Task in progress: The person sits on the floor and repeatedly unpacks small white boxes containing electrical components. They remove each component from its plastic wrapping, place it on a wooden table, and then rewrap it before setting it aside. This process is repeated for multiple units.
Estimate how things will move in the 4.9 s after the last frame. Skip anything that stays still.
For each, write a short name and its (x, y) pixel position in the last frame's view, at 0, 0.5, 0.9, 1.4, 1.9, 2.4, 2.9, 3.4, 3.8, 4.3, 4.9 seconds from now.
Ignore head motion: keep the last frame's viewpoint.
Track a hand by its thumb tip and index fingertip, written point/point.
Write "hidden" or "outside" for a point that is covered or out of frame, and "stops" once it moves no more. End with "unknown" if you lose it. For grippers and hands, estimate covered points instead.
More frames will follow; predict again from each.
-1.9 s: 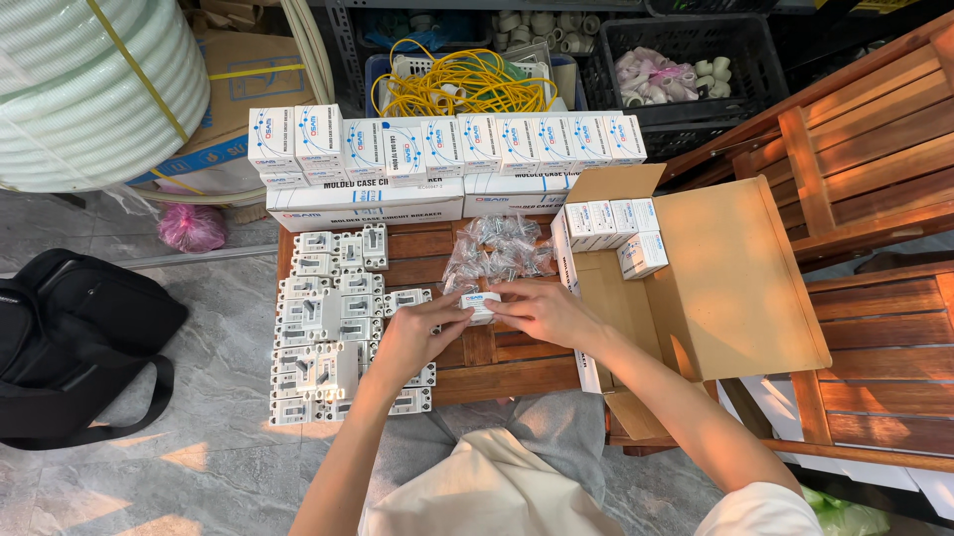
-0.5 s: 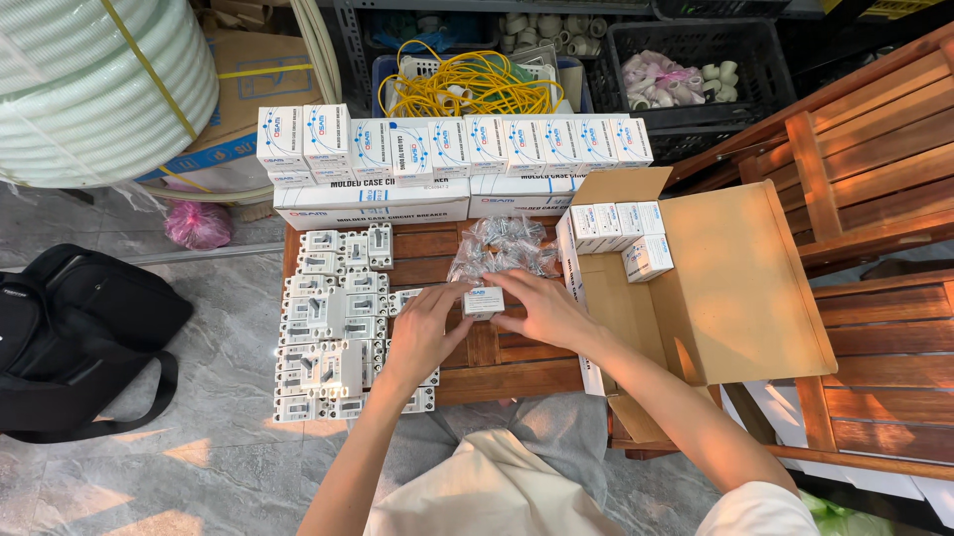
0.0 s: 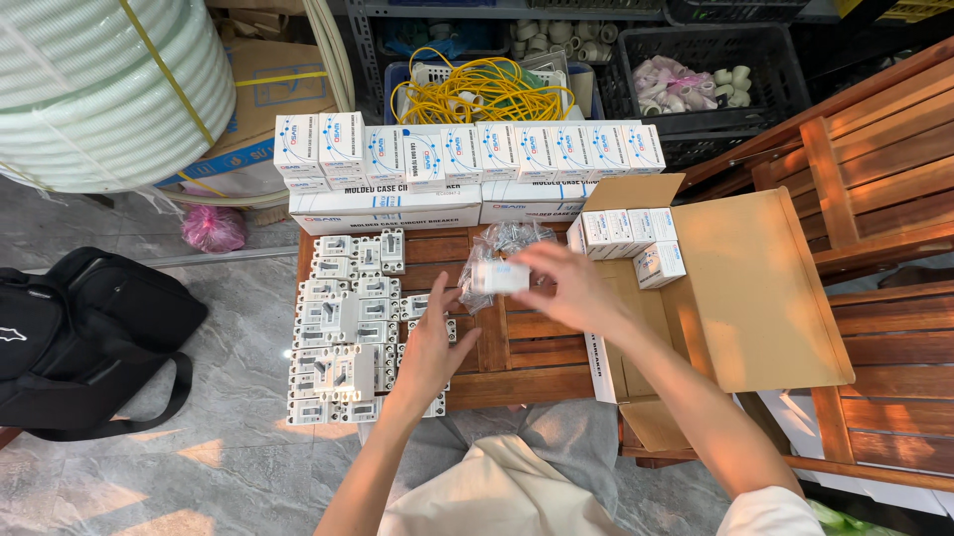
small white printed box: (501, 277) (421, 156) (380, 141) stops
small white printed box: (659, 264) (659, 264) (659, 264) (659, 264) (658, 263) (618, 257) (503, 315) (496, 325) (493, 316) (499, 322) (504, 312)
left hand: (475, 332)/(445, 276) (484, 340)/(487, 315) (480, 339)/(481, 318) (482, 342)/(485, 322) (482, 346)/(484, 330) (486, 339)/(488, 317) (490, 322)/(497, 296) (486, 336)/(497, 316) (491, 333)/(483, 300) (484, 331)/(482, 313) (503, 309)/(500, 301)
right hand: (517, 292)/(507, 259) (436, 176)/(419, 154) (400, 176)/(385, 158) (518, 226)/(515, 208) (655, 273)/(684, 271) (620, 274)/(633, 238) (514, 331)/(508, 295) (511, 331)/(501, 299) (494, 347)/(494, 287) (499, 353)/(497, 294) (490, 342)/(506, 295)

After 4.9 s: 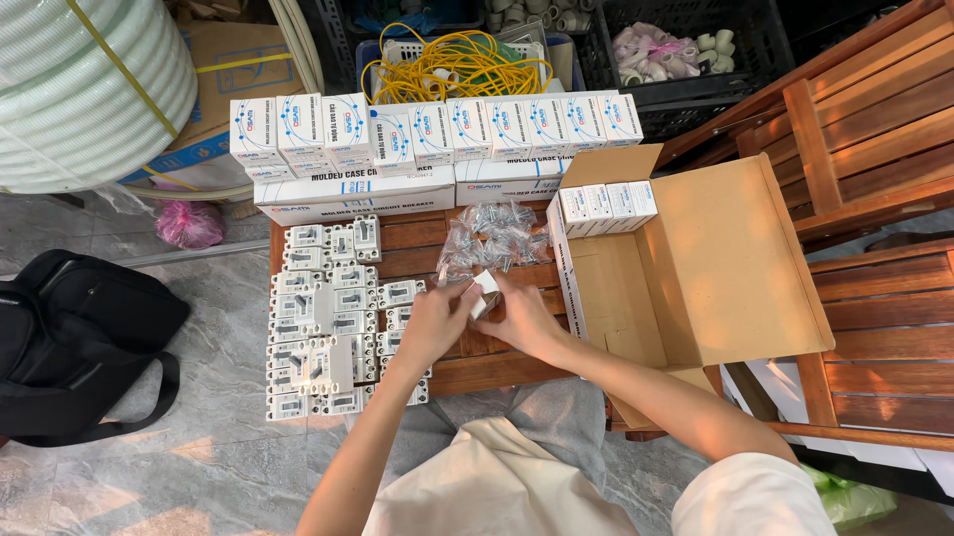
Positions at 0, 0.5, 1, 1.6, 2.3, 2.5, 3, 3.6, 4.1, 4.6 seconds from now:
white circuit breaker: (400, 293) (400, 293) (400, 293) (400, 293) (400, 293) (405, 292) (405, 285) (413, 258) (424, 259) (438, 272)
left hand: (481, 292)/(479, 284) (484, 307)/(470, 266) (447, 300)/(460, 259) (452, 301)/(456, 287) (392, 306)/(382, 286) (395, 306)/(385, 298) (400, 289)/(395, 293) (397, 271)/(399, 264) (452, 286)/(400, 245) (445, 289)/(409, 241)
right hand: (470, 326)/(486, 277) (489, 289)/(509, 269) (509, 282)/(511, 273) (506, 293)/(501, 304) (497, 302)/(513, 257) (487, 313)/(509, 260) (494, 314)/(493, 254) (452, 258)/(451, 200) (442, 260)/(434, 224) (471, 284)/(459, 252)

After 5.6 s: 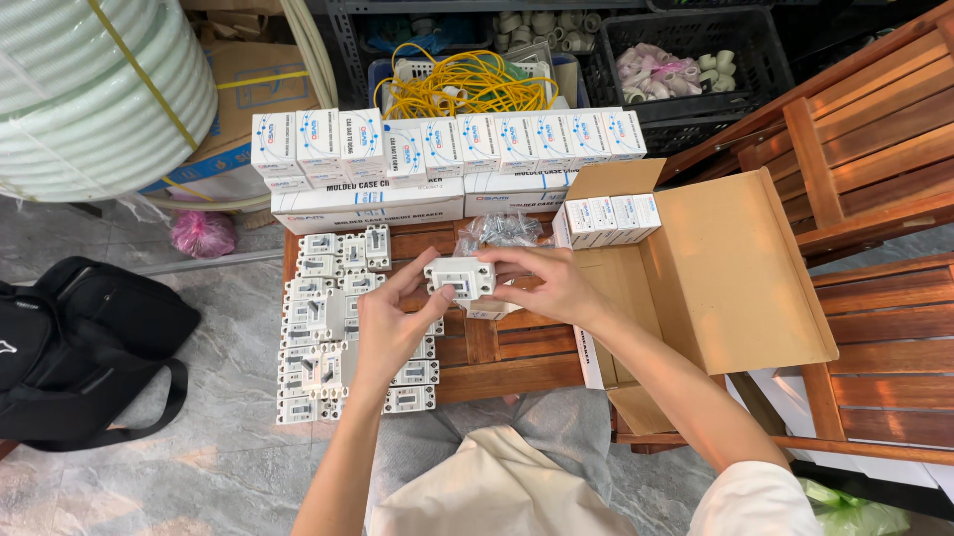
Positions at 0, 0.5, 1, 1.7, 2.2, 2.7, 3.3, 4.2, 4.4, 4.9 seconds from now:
white circuit breaker: (459, 278) (472, 280) (499, 287) (488, 296) stops
small clear bag of screws: hidden hidden hidden hidden hidden hidden (454, 280) (465, 268) (470, 282) (478, 288)
left hand: (449, 295)/(433, 254) (469, 308)/(440, 261) (478, 324)/(473, 287) (474, 321)/(471, 271) (476, 321)/(474, 270) (477, 321)/(471, 274) (444, 293)/(440, 284) (457, 269)/(457, 253) (457, 272)/(461, 258) (476, 304)/(475, 281)
right hand: (490, 293)/(484, 260) (498, 289)/(487, 252) (520, 297)/(514, 272) (501, 306)/(499, 290) (502, 306)/(501, 292) (495, 320)/(495, 300) (503, 304)/(494, 295) (486, 290)/(466, 246) (484, 297)/(467, 263) (490, 291)/(484, 276)

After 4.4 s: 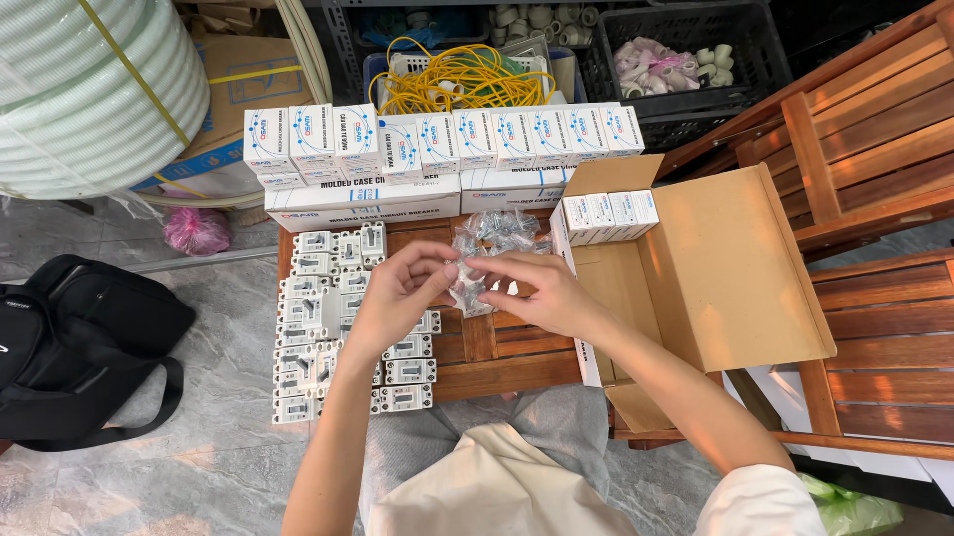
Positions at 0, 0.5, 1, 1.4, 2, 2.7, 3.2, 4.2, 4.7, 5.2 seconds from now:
small white printed box: (477, 302) (477, 302) (477, 302) (475, 291) (477, 291) (478, 290) (478, 295) (479, 295) (480, 293) (436, 163)
small clear bag of screws: (468, 280) (477, 286) (476, 285) (474, 297) (478, 297) hidden hidden hidden hidden hidden
left hand: (455, 270)/(459, 255) (474, 302)/(473, 279) (474, 298)/(472, 287) (448, 297)/(443, 295) (452, 294)/(458, 293) (464, 303)/(469, 270) (466, 302)/(462, 275) (460, 313)/(467, 308) (465, 308)/(467, 302) (468, 328)/(472, 313)
right hand: (483, 295)/(465, 261) (489, 289)/(482, 274) (492, 288)/(485, 276) (480, 291)/(476, 289) (499, 280)/(484, 265) (493, 301)/(497, 274) (493, 292)/(485, 275) (491, 307)/(482, 295) (498, 307)/(485, 279) (458, 187)/(450, 160)

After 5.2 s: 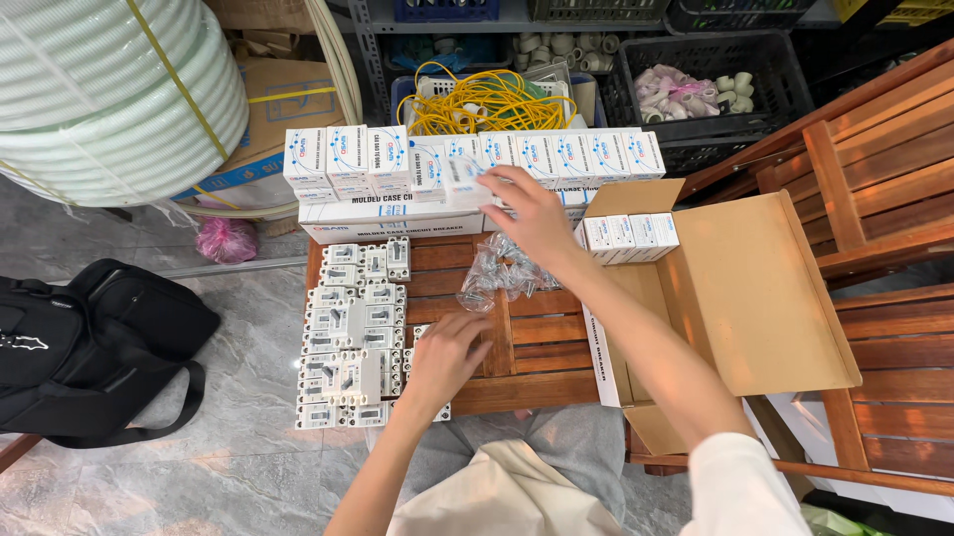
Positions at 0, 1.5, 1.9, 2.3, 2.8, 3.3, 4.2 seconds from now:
small white printed box: (465, 182) (429, 148) stops
small white printed box: (598, 238) (607, 239) (608, 243) (594, 247) (506, 316) (526, 328) (530, 335)
left hand: (488, 341)/(492, 326) (485, 349)/(489, 334) (488, 348)/(493, 330) (505, 340)/(504, 305) (518, 329)/(499, 283) (496, 335)/(499, 303) (500, 349)/(502, 312)
right hand: (484, 204)/(478, 179) (605, 262)/(606, 218) (605, 265)/(597, 231) (593, 273)/(594, 218) (521, 334)/(516, 286) (523, 325)/(509, 296) (527, 332)/(513, 305)

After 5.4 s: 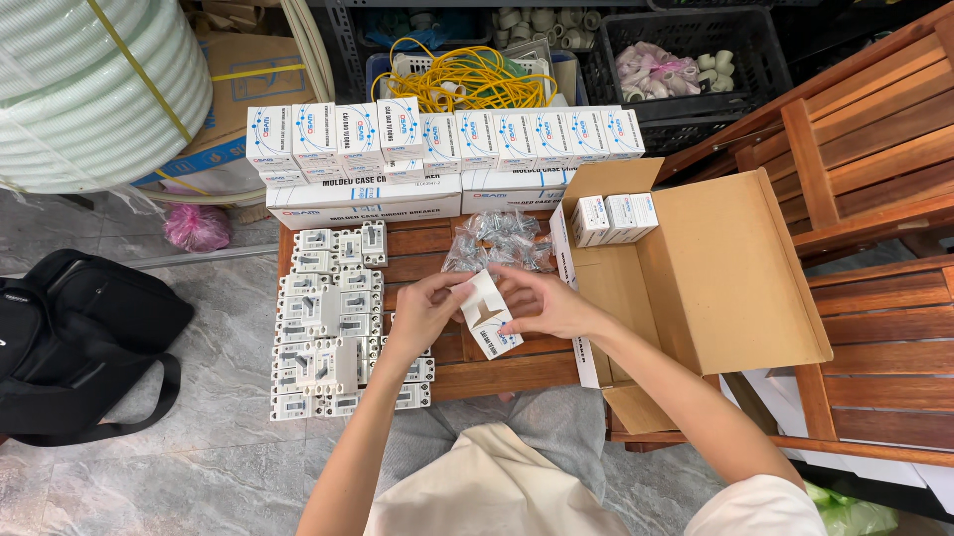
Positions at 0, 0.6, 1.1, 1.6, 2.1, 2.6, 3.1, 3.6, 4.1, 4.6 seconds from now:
small white printed box: (490, 317) (479, 302) stops
white circuit breaker: (398, 322) (398, 322) (398, 322) (398, 322) (398, 322) (398, 322) (417, 323) (407, 307) (445, 312) (458, 300)
left hand: (466, 288)/(472, 274) (471, 275)/(474, 261) (464, 306)/(472, 257) (453, 293)/(455, 276) (457, 309)/(477, 291) (459, 308)/(469, 283) (410, 331)/(411, 305) (396, 311)/(393, 306) (424, 315)/(431, 301) (464, 322)/(442, 283)
right hand: (502, 334)/(487, 266) (490, 329)/(490, 297) (477, 322)/(488, 305) (509, 304)/(501, 296) (508, 302)/(500, 288) (495, 312)/(496, 305) (493, 305)/(512, 281) (506, 286)/(511, 263) (451, 321)/(438, 272) (463, 331)/(458, 262)

